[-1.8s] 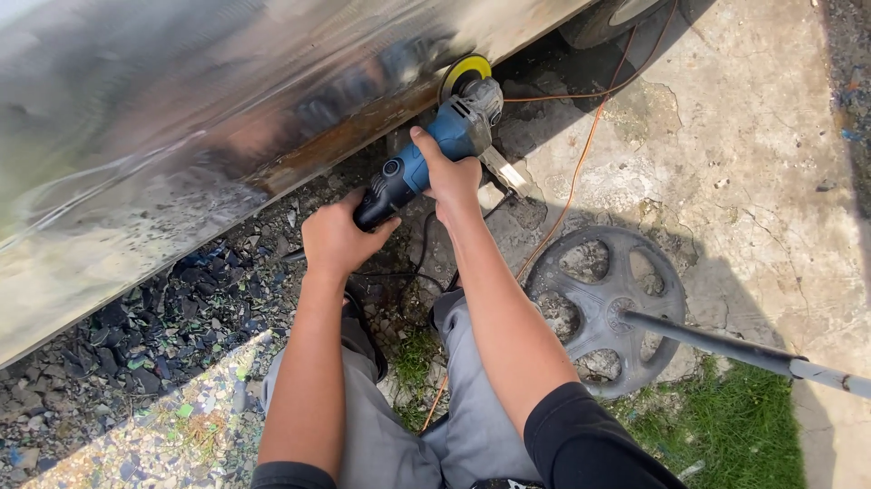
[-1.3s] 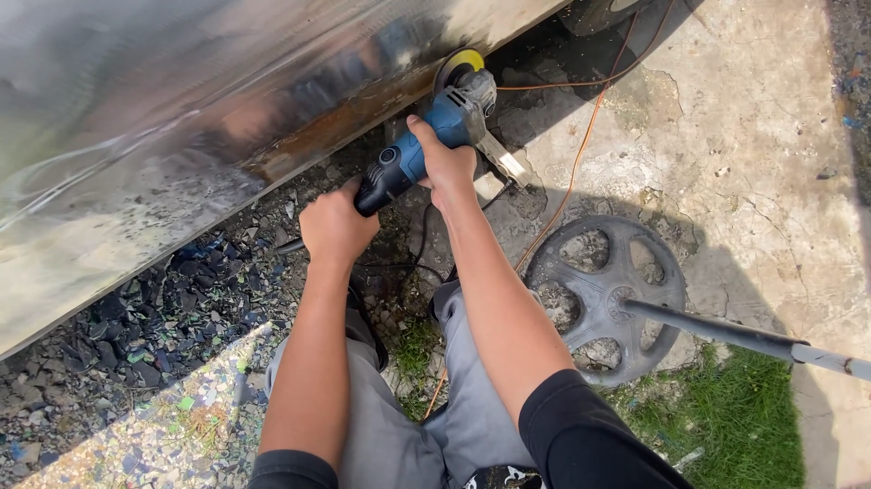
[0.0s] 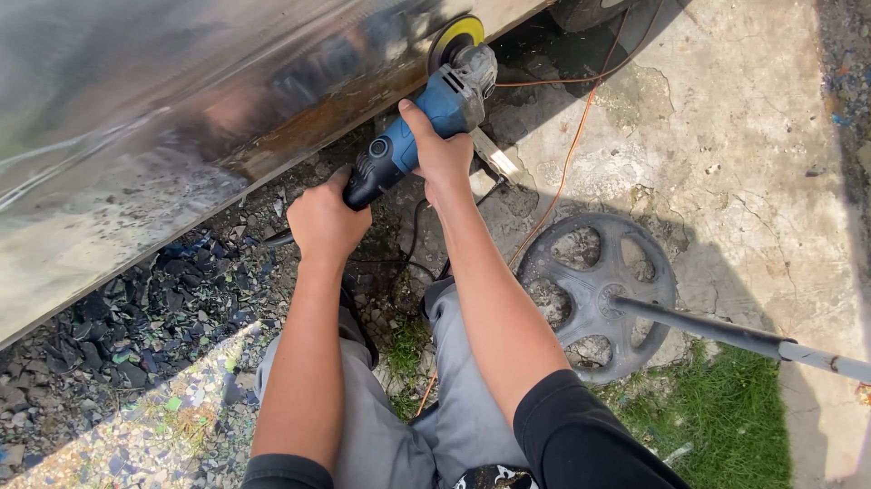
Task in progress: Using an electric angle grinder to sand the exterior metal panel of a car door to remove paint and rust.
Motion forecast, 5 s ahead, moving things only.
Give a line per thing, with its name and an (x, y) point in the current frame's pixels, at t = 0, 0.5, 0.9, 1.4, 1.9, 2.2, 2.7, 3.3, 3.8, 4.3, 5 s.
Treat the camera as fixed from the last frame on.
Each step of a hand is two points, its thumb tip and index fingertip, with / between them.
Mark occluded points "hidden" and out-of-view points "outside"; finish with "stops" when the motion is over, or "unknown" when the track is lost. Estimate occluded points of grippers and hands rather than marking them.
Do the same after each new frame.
left hand: (355, 199)/(346, 169) (358, 206)/(348, 175) (359, 198)/(350, 169) (360, 199)/(352, 173) (359, 199)/(349, 170) (360, 198)/(351, 169) (373, 198)/(364, 171) (379, 198)/(359, 174) (364, 204)/(344, 196) (366, 205)/(347, 203) (363, 206)/(342, 205)
right hand: (394, 97)/(431, 123) (394, 103)/(431, 131) (394, 89)/(437, 115) (396, 96)/(437, 125) (395, 90)/(437, 120) (398, 88)/(439, 120) (412, 92)/(449, 126) (409, 92)/(443, 125) (405, 91)/(443, 125) (405, 86)/(448, 118) (400, 95)/(438, 127)

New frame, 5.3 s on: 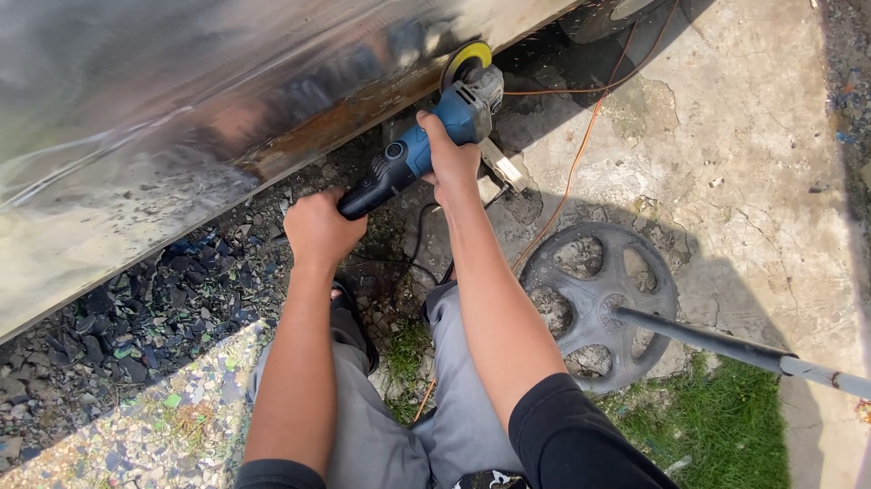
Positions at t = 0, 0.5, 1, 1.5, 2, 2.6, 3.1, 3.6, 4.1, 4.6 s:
left hand: (368, 212)/(348, 209) (380, 207)/(358, 203) (390, 202)/(365, 198) (387, 198)/(362, 188) (387, 202)/(362, 192) (378, 205)/(354, 195) (369, 204)/(347, 197) (370, 203)/(350, 194) (380, 203)/(362, 191) (377, 203)/(358, 192)
right hand: (410, 103)/(446, 134) (422, 98)/(460, 129) (435, 98)/(473, 132) (429, 89)/(468, 123) (429, 94)/(468, 127) (420, 97)/(457, 129) (417, 105)/(451, 134) (421, 97)/(455, 130) (429, 95)/(461, 125) (431, 102)/(460, 136)

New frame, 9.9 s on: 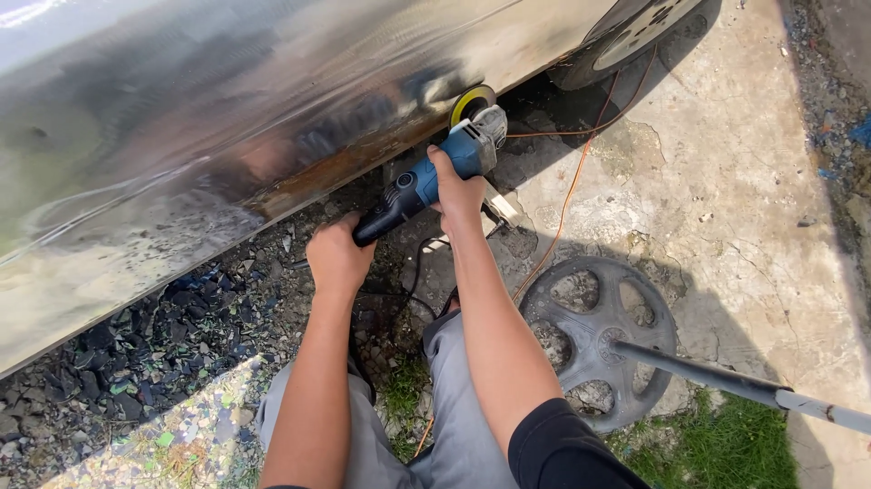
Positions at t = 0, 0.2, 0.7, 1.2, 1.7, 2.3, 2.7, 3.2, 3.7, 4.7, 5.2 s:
blue and black angle grinder: (435, 167) (433, 175) (431, 174) (429, 175) (425, 176) (404, 197) (357, 227) (425, 195) (407, 215) (437, 203) (416, 214)
left hand: (373, 236)/(357, 217) (373, 236)/(359, 218) (369, 236)/(355, 220) (364, 243)/(352, 225) (360, 242)/(346, 225) (352, 268)/(334, 253) (302, 307)/(288, 296) (386, 275)/(367, 265) (373, 296)/(349, 282) (404, 288)/(385, 280) (387, 298)/(363, 295)
right hand: (422, 138)/(460, 166) (423, 144)/(458, 174) (418, 143)/(450, 171) (412, 144)/(452, 174) (414, 149)/(450, 177) (394, 170)/(423, 191) (343, 209)/(378, 221) (409, 166)/(440, 184) (392, 190)/(419, 203) (424, 179)/(450, 194) (402, 193)/(430, 203)

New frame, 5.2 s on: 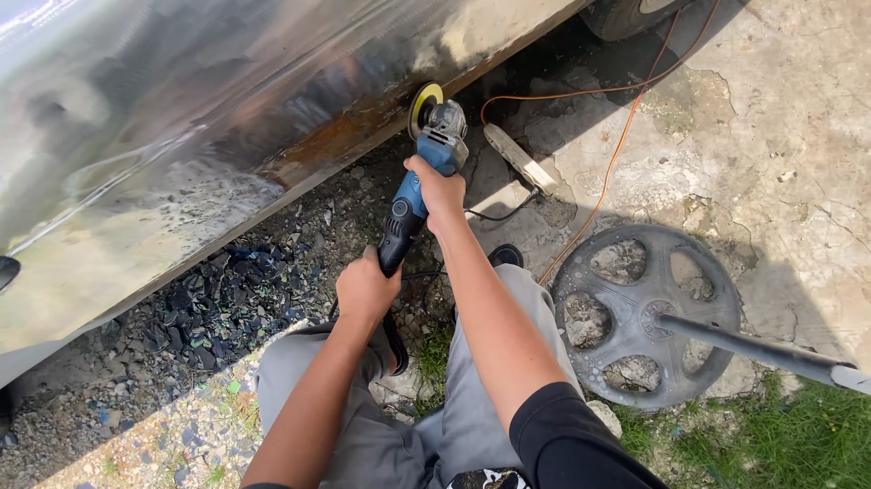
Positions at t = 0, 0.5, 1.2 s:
blue and black angle grinder: (419, 179) (443, 167) (380, 205)
left hand: (397, 263)/(377, 261) (417, 248)/(396, 241) (357, 288)/(337, 277)
right hand: (393, 157)/(433, 168) (417, 143)/(452, 156) (349, 192)/(391, 197)

